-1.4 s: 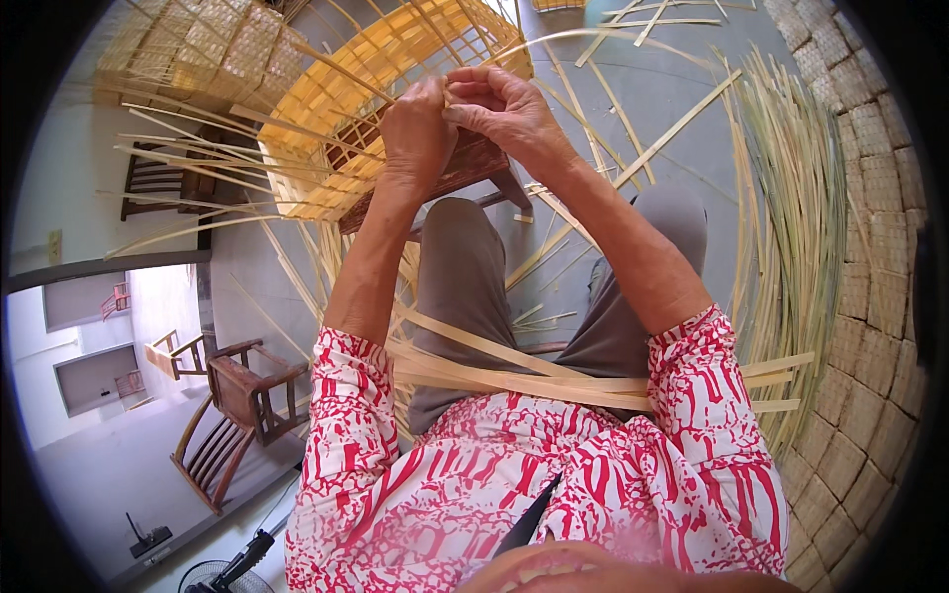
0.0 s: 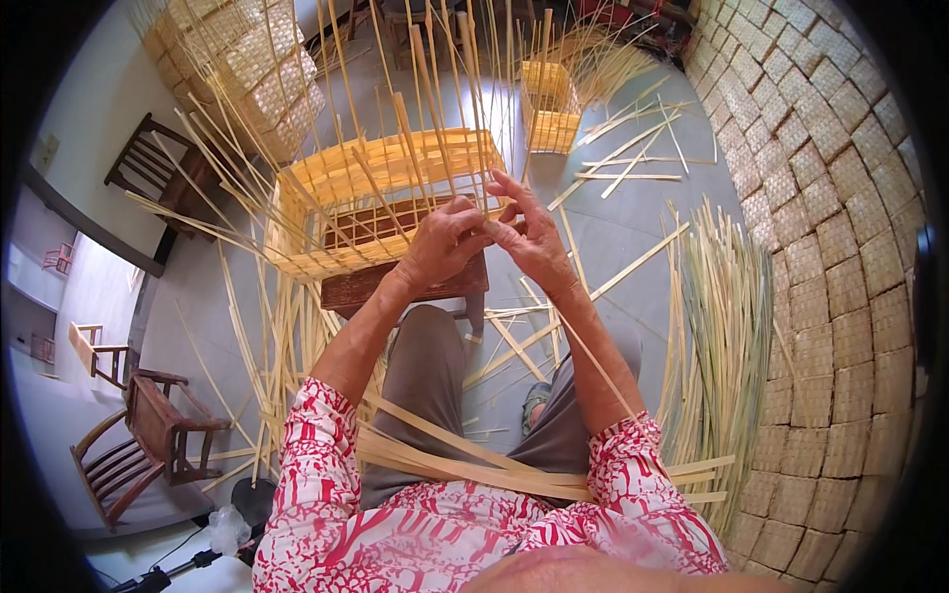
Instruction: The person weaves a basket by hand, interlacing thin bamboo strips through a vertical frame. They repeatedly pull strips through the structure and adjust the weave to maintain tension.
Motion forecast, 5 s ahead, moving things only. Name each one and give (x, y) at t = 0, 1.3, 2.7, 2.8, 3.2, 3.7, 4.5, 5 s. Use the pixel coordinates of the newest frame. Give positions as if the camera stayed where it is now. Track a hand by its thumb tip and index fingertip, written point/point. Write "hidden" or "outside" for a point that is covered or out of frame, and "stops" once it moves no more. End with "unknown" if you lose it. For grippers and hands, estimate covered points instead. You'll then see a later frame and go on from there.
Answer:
partly woven bamboo basket: (383, 200) (388, 205) (415, 268) (413, 261) (389, 225) (378, 223) (371, 208) (378, 204)
thin bamboo weaving strip: (560, 314) hidden hidden hidden (450, 260) (522, 216) (524, 242) (546, 247)
left hand: (490, 238)/(484, 230) (428, 235)/(440, 204) (448, 282)/(453, 278) (444, 284)/(450, 280) (427, 276)/(417, 275) (418, 282)/(409, 280) (416, 271)/(409, 271) (418, 272)/(410, 272)
right hand: (485, 222)/(493, 175) (487, 235)/(489, 230) (463, 272)/(485, 263) (462, 273)/(483, 267) (446, 264)/(457, 252) (486, 213)/(474, 220) (440, 221)/(440, 227) (476, 186)/(458, 173)

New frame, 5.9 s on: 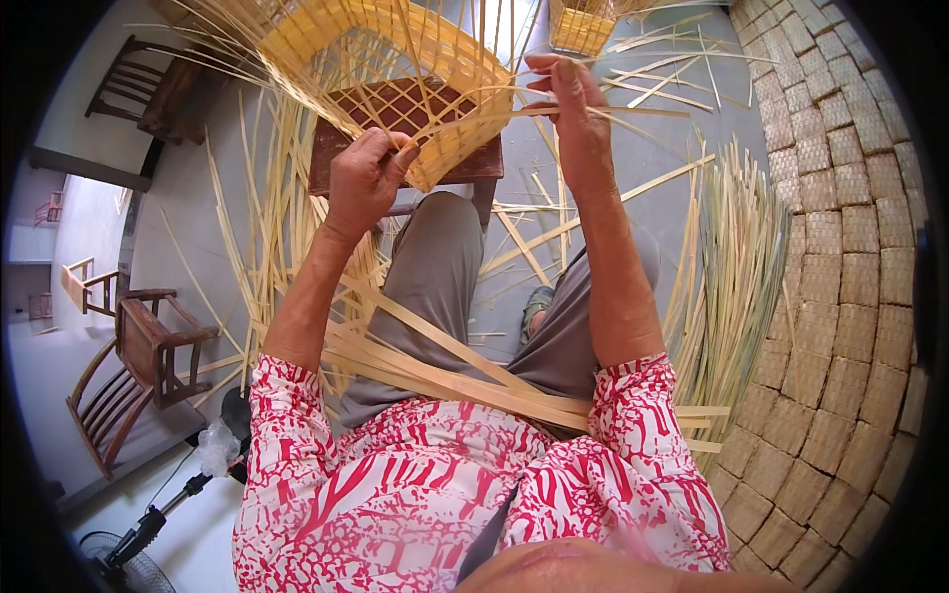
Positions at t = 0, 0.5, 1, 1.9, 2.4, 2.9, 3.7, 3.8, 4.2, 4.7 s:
partly woven bamboo basket: (393, 85) (386, 99) (392, 127) (418, 106) (427, 88) (426, 105) (411, 100) (410, 105) (400, 110) (390, 108)
thin bamboo weaving strip: (541, 110) (544, 73) (544, 138) (551, 142) (548, 139) (545, 142) (563, 139) (569, 137) (556, 125) (565, 155)
left hand: (416, 147)/(406, 145) (350, 171)/(349, 167) (348, 182)/(346, 177) (352, 130)/(346, 109) (362, 120)/(350, 97) (353, 108)/(355, 88) (466, 131)/(464, 117) (457, 135)/(457, 127) (445, 134)/(444, 130) (425, 148)/(420, 141)
right hand: (566, 66)/(535, 58) (507, 85)/(490, 81) (513, 136)/(506, 132) (518, 139)/(511, 137) (525, 137)/(517, 134) (516, 135)/(510, 131) (494, 133)/(486, 126) (488, 131)/(479, 123) (481, 132)/(466, 132) (454, 138)/(462, 124)

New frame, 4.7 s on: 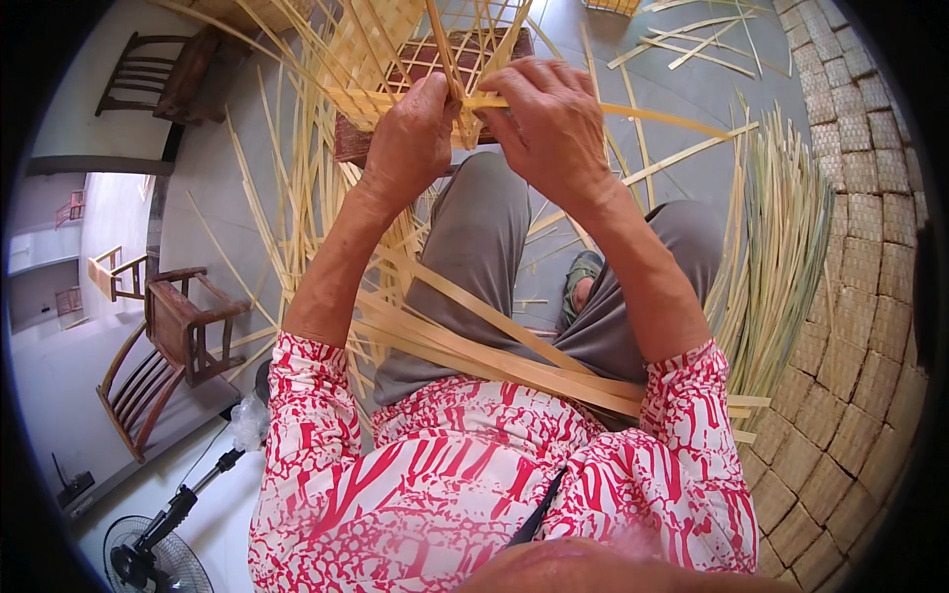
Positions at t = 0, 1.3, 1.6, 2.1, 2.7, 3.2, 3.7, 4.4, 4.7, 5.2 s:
partly woven bamboo basket: (412, 62) (406, 91) (415, 63) (450, 22) (431, 30) (433, 36) (440, 26) (437, 26) (434, 35) (430, 38)
thin bamboo weaving strip: (615, 110) hidden (589, 49) (556, 118) (589, 222) (567, 58) (599, 59) (483, 29) (485, 31) (494, 44)
left hand: (455, 104)/(450, 97) (443, 162)/(444, 138) (447, 135)/(436, 117) (433, 131)/(425, 126) (442, 118)/(432, 113) (438, 113)/(431, 108) (433, 112)/(425, 109) (358, 109)/(351, 114) (327, 120)/(329, 119) (326, 124)/(317, 101)
right hand: (488, 90)/(497, 75) (461, 143)/(474, 130) (463, 109)/(482, 101) (506, 80)/(501, 74) (450, 85)/(441, 89) (487, 55)/(478, 44) (553, 24)/(530, 34) (544, 19)/(530, 23) (520, 21)/(526, 24) (526, 33)/(532, 34)

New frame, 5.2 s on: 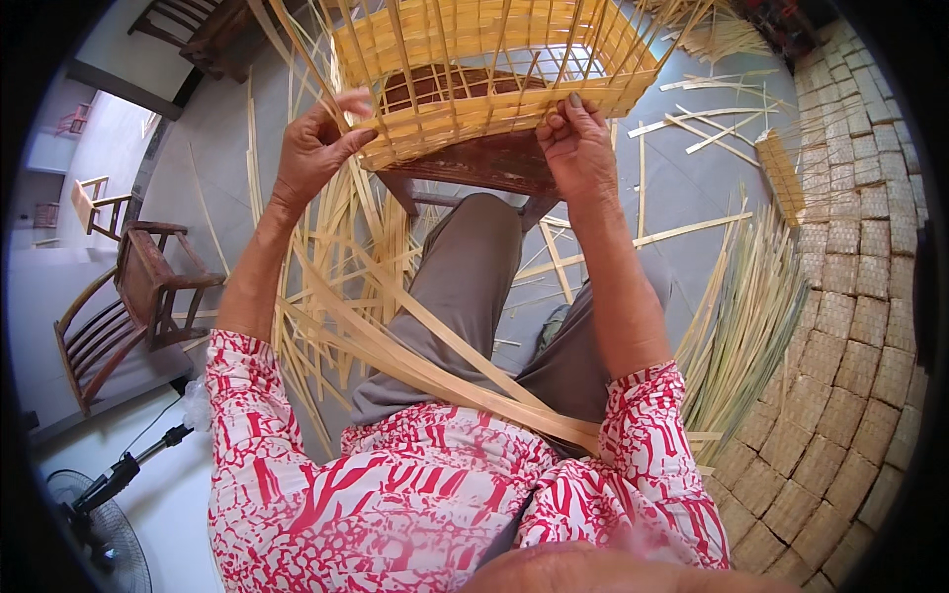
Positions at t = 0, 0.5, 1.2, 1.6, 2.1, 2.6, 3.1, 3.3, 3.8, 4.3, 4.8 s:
partly woven bamboo basket: (489, 77) (495, 65) (511, 43) (504, 49) (506, 58) (502, 58) (509, 57) (496, 76) (478, 73) (481, 71) (486, 71)
thin bamboo weaving strip: (541, 98) (549, 109) (537, 151) (557, 122) (616, 126) (584, 76) (554, 92) (520, 103) (528, 111) (523, 111) (606, 104)
left hand: (369, 129)/(366, 103) (481, 112)/(497, 90) (495, 120)/(495, 107) (499, 105)/(496, 97) (503, 88)/(511, 84) (493, 90)/(489, 85) (475, 86)/(481, 81) (435, 106)/(452, 87) (488, 123)/(499, 105) (498, 119)/(500, 113) (503, 110)/(503, 102)
right hand: (573, 96)/(578, 99) (574, 116)/(579, 102) (510, 105)/(506, 71) (532, 87)/(524, 84) (545, 96)/(529, 91) (571, 104)/(562, 106) (582, 91)/(573, 98) (556, 95)/(548, 103) (541, 111)/(532, 115) (551, 94)/(533, 84) (573, 84)/(550, 94)

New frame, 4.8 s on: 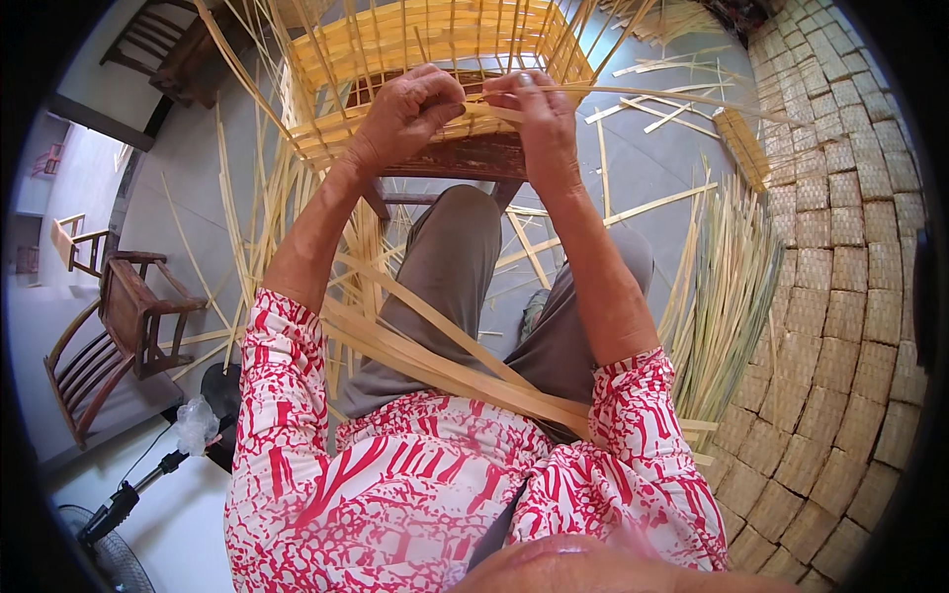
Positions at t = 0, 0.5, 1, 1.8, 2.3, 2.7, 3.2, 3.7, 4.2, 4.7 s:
partly woven bamboo basket: (437, 71) (426, 75) (422, 83) (434, 87) (442, 95) (445, 82) (438, 86) (484, 150) stops
thin bamboo weaving strip: (556, 89) (565, 108) (507, 83) (501, 88) hidden hidden hidden hidden hidden hidden
bunch of flat bamboo strips: (467, 384) (467, 384) (467, 384) (467, 384) (467, 384) (467, 384) (467, 384) (467, 384) (455, 352) (448, 352)
left hand: (457, 107)/(457, 99) (458, 85)/(456, 80) (468, 80)/(468, 76) (456, 95)/(468, 87) (309, 124)/(282, 116) (303, 80)/(297, 60) (293, 102)/(278, 85) (367, 230)/(371, 205) (396, 263)/(397, 253) (367, 325)/(374, 295)
right hand: (521, 73)/(501, 86) (531, 88)/(509, 86) (532, 72)/(544, 76) (526, 85)/(537, 84) (563, 98)/(574, 88) (534, 93)/(535, 92) (531, 104)/(537, 109) (536, 139)/(540, 107) (510, 346)/(506, 347) (532, 360)/(532, 359)

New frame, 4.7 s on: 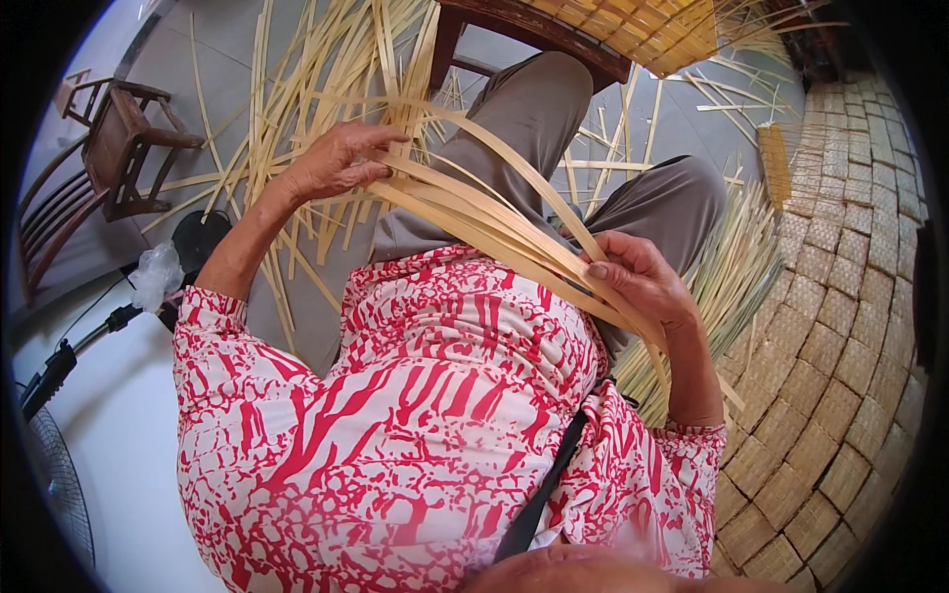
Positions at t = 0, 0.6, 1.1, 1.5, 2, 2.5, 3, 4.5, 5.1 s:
bunch of flat bamboo strips: (497, 225) (490, 213) (496, 203) (511, 203) (510, 168) (492, 147) (541, 197) stops
single flat bamboo strip: hidden hidden hidden hidden (491, 222) (458, 207) (573, 141) (670, 82) (641, 20)
left hand: (385, 170)/(405, 136) (383, 168)/(374, 142) (434, 91)/(442, 68) (401, 179)/(399, 167) (403, 134)/(415, 108) (382, 181)/(393, 154) (456, 89)/(421, 70) (655, 78)/(620, 48) outside
right hand: (591, 266)/(584, 264) (604, 259)/(592, 245) (610, 250)/(615, 239) (607, 242)/(612, 228) (607, 240)/(616, 208) (573, 275)/(574, 252) (711, 300)/(708, 306) (698, 120)/(704, 140) (754, 159)/(747, 160)

